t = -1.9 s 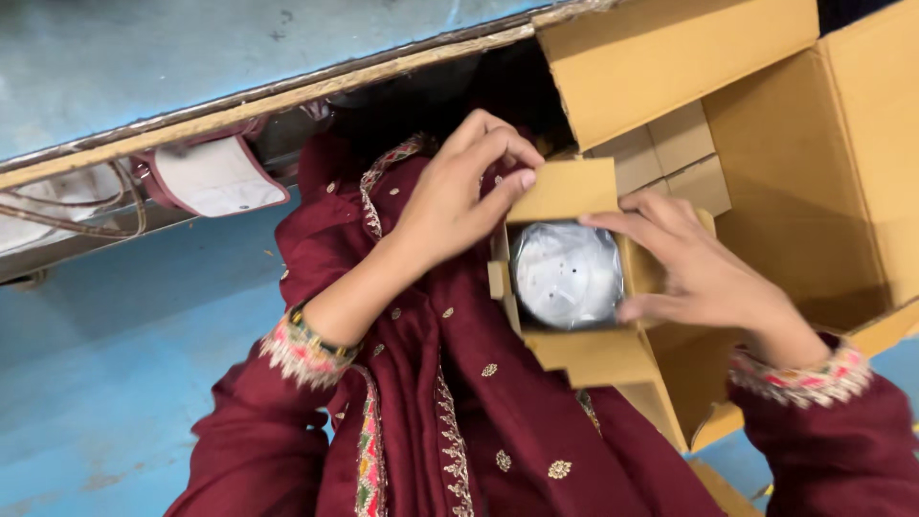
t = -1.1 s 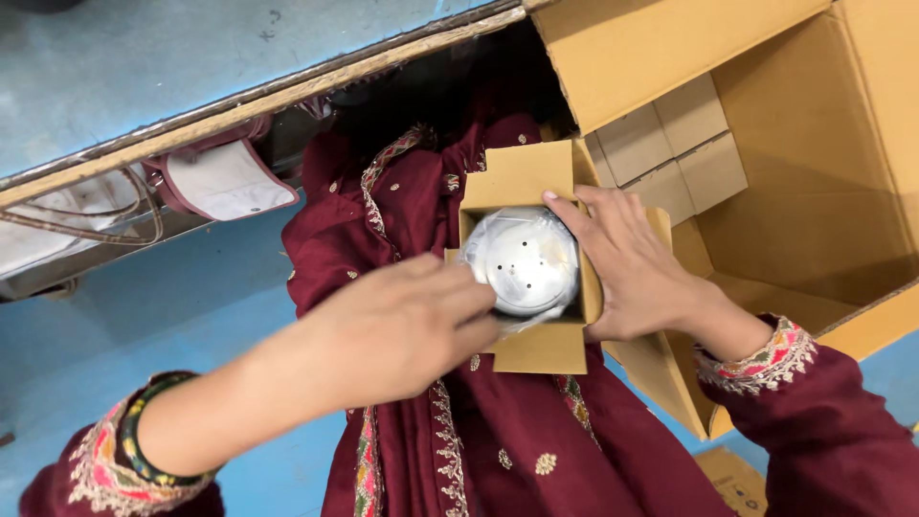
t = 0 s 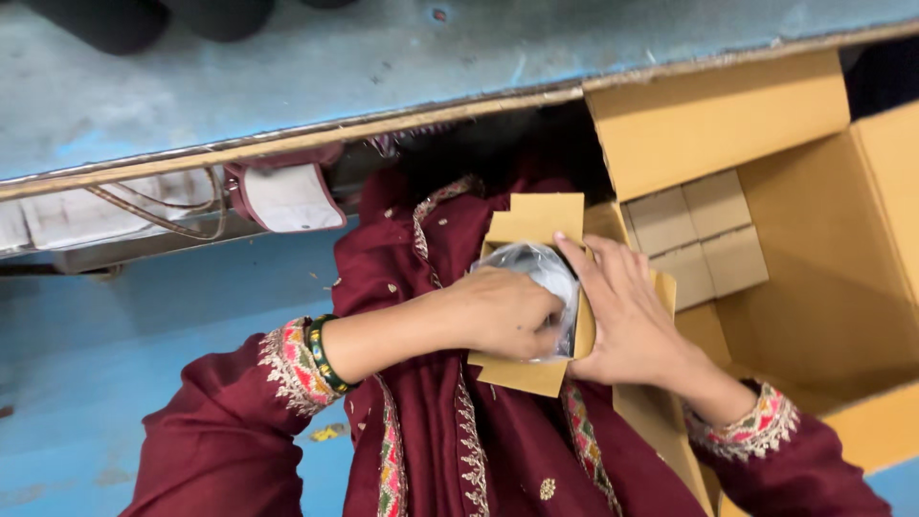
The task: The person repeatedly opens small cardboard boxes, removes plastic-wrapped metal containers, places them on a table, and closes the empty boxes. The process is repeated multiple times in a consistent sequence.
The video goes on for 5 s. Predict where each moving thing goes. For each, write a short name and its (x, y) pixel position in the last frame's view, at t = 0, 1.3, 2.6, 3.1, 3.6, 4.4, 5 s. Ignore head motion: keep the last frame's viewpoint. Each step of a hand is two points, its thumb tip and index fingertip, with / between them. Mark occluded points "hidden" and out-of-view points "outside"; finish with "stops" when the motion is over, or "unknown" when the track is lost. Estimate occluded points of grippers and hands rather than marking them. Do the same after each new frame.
small brown cardboard box: (538, 294) (604, 237) hidden hidden (560, 270) (593, 280) (576, 286)
black metal tumbler: (531, 294) (538, 273) hidden hidden hidden hidden hidden
clear plastic bag: (534, 280) (558, 302) hidden hidden (564, 278) (556, 273) (544, 276)
left hand: (551, 342)/(536, 331) (529, 361)/(517, 352) unknown
right hand: (562, 357)/(560, 236) (552, 350)/(552, 217) unknown

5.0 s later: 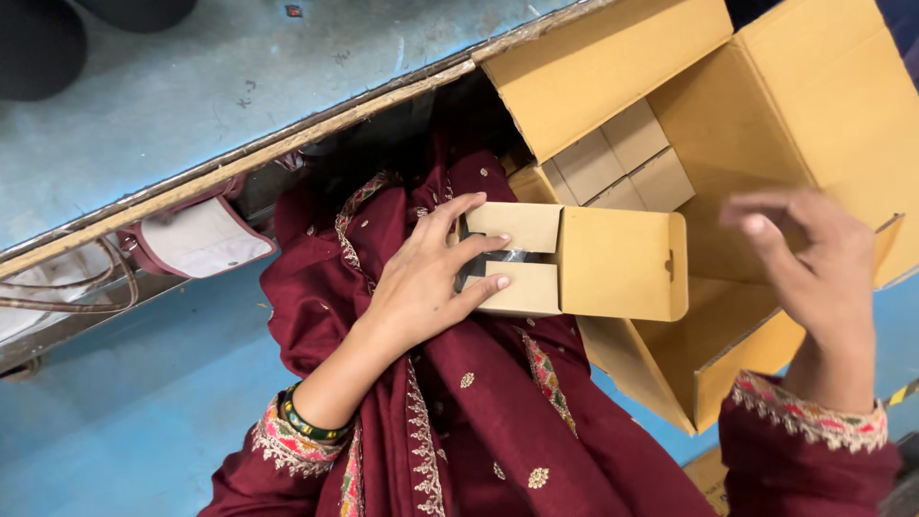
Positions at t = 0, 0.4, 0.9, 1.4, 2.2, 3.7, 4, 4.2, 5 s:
small brown cardboard box: (538, 260) (544, 263) (525, 265) (512, 266) (516, 260) hidden hidden hidden hidden
left hand: (504, 282)/(504, 238) (526, 290)/(520, 237) (489, 277)/(490, 247) (488, 248)/(501, 238) (489, 249)/(506, 240) (242, 75)/(229, 71) (219, 89)/(212, 89) (214, 92)/(204, 88) (224, 98)/(212, 98)
right hand: (730, 222)/(728, 203) (621, 351)/(596, 281) (525, 330)/(529, 290) (509, 316)/(489, 189) (511, 326)/(505, 178) outside unknown

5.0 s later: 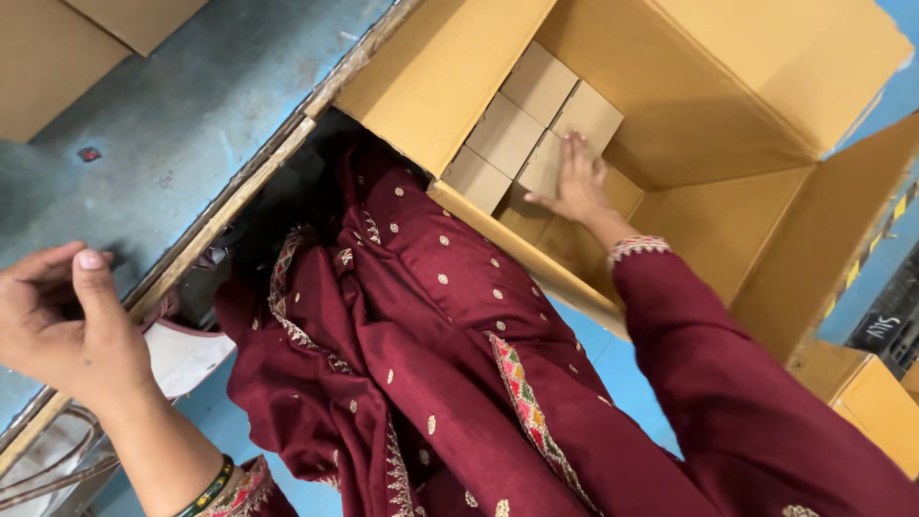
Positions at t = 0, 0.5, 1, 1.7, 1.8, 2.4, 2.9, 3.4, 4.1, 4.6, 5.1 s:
small brown cardboard box: (549, 169) (541, 189) (600, 263) (456, 314) (451, 313) (440, 305) (434, 341) (426, 374) (472, 312) (451, 300) (473, 297)
black metal tumbler: hidden hidden hidden hidden hidden (453, 286) (499, 267) (492, 275) (486, 284) (464, 283) (474, 287)
clear plastic bag: hidden hidden hidden hidden hidden (453, 286) (504, 268) (495, 276) (486, 284) (474, 278) (479, 284)
left hand: (92, 259)/(80, 265) (97, 253)/(92, 256) (101, 242)/(101, 235) (458, 289)/(437, 233) (448, 291)/(427, 235) (440, 301)/(421, 297) (440, 299)/(438, 288) (502, 289)/(478, 248) (440, 231)/(457, 223) (494, 351)/(487, 320) (483, 401)/(474, 399)
right hand: (512, 200)/(560, 124) (532, 220)/(548, 138) (676, 256)/(718, 116) (512, 343)/(431, 266) (499, 348)/(422, 271) (483, 355)/(449, 296) (624, 192)/(618, 175) (631, 220)/(607, 192) (587, 355)/(495, 237) (575, 332)/(479, 195) (541, 326)/(477, 226)

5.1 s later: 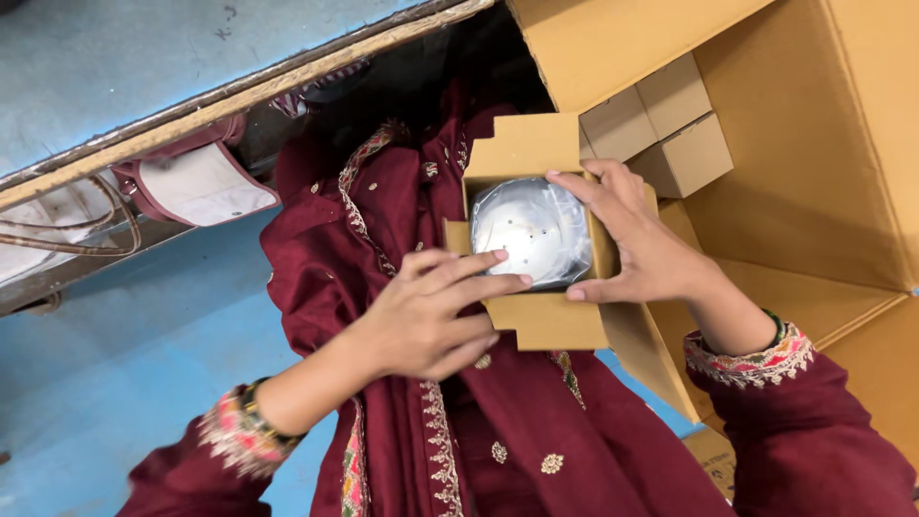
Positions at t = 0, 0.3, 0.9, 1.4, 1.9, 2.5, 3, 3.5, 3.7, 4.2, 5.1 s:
small brown cardboard box: (534, 234) (520, 250) (521, 251) (508, 243) (536, 258) (532, 236) (543, 215) (537, 242) (537, 239) (539, 252) (532, 251)
black metal tumbler: (528, 233) (515, 254) (518, 258) (496, 245) (460, 272) outside hidden hidden hidden hidden hidden
clear plastic bag: (534, 233) (520, 253) (510, 256) (501, 214) (556, 233) (499, 169) (512, 152) (510, 173) (504, 187) (529, 234) (533, 246)
left hand: (487, 339)/(480, 333) (491, 284)/(513, 270) (402, 233)/(444, 119) (539, 272)/(527, 251) (530, 285)/(500, 270) outside unknown
right hand: (569, 302)/(557, 179) (551, 330)/(536, 196) (554, 322)/(547, 175) (532, 308)/(528, 166) (543, 281)/(534, 160) (561, 235)/(550, 208) (564, 213)/(556, 193) (563, 233)/(556, 212) (560, 240)/(544, 208) (550, 261)/(571, 161) (597, 257)/(559, 210)

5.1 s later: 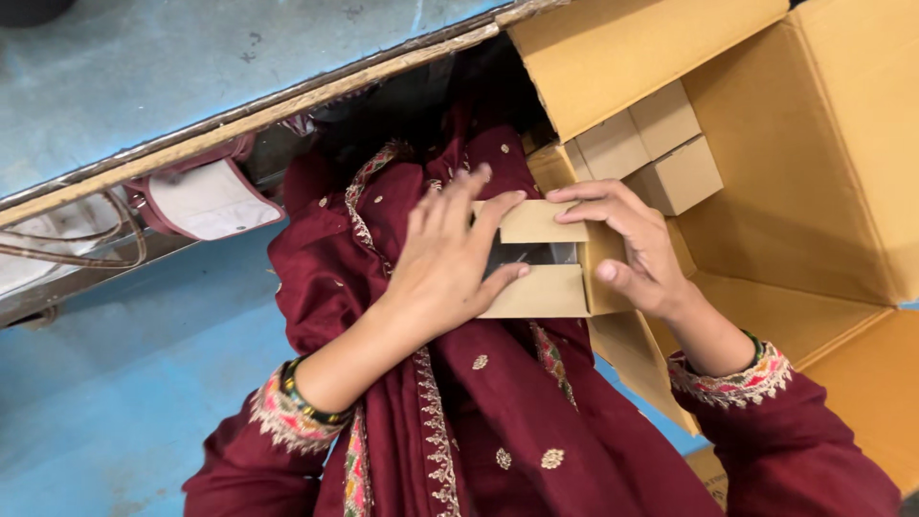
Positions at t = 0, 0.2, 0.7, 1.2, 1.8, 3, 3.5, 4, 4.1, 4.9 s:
small brown cardboard box: (682, 175) (682, 175) (682, 175) (682, 175) (682, 175) (682, 175) (682, 175) (682, 175) (682, 175) (686, 154)
left hand: (527, 270)/(518, 190) (523, 278)/(529, 219) (540, 276)/(547, 220) (498, 274)/(499, 251) (518, 257)/(508, 240) (298, 18)/(284, 3) (282, 23)/(271, 17) (233, 35)/(220, 42) (234, 38)/(219, 44) (236, 41)/(217, 35)
right hand: (600, 264)/(563, 223) (644, 224)/(628, 178) (692, 334)/(644, 248) (534, 334)/(515, 245) (526, 325)/(497, 191) unknown

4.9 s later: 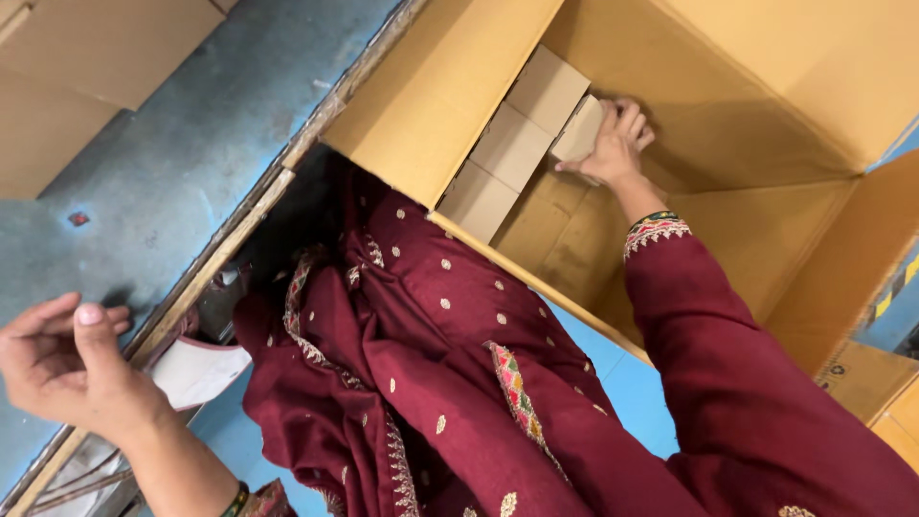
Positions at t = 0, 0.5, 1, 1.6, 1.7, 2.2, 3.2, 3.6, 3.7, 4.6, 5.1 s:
small brown cardboard box: (582, 136) (621, 159) (447, 380) (430, 347) (430, 347) (421, 348) (412, 372) (410, 363) (411, 358) (407, 341) (424, 350)
plastic-wrapped metal tumbler: hidden hidden hidden hidden hidden hidden (425, 344) (413, 341) (410, 337) (425, 314) (427, 336)
left hand: (91, 306)/(74, 308) (118, 300)/(105, 304) (387, 344)/(371, 304) (416, 346)/(395, 300) (418, 345)/(403, 312) (437, 351)/(403, 340) (415, 352)/(411, 341) (396, 366)/(367, 330) (402, 359)/(379, 314) (451, 395)/(420, 367) (442, 452)/(451, 422)
right hand: (545, 169)/(604, 80) (635, 161)/(682, 63) (538, 375)/(436, 274) (500, 367)/(399, 288) (500, 365)/(401, 297) (473, 388)/(420, 345) (570, 294)/(511, 256) (548, 268)/(514, 238) (538, 278)/(503, 244) (509, 350)/(445, 259) (503, 350)/(440, 272)

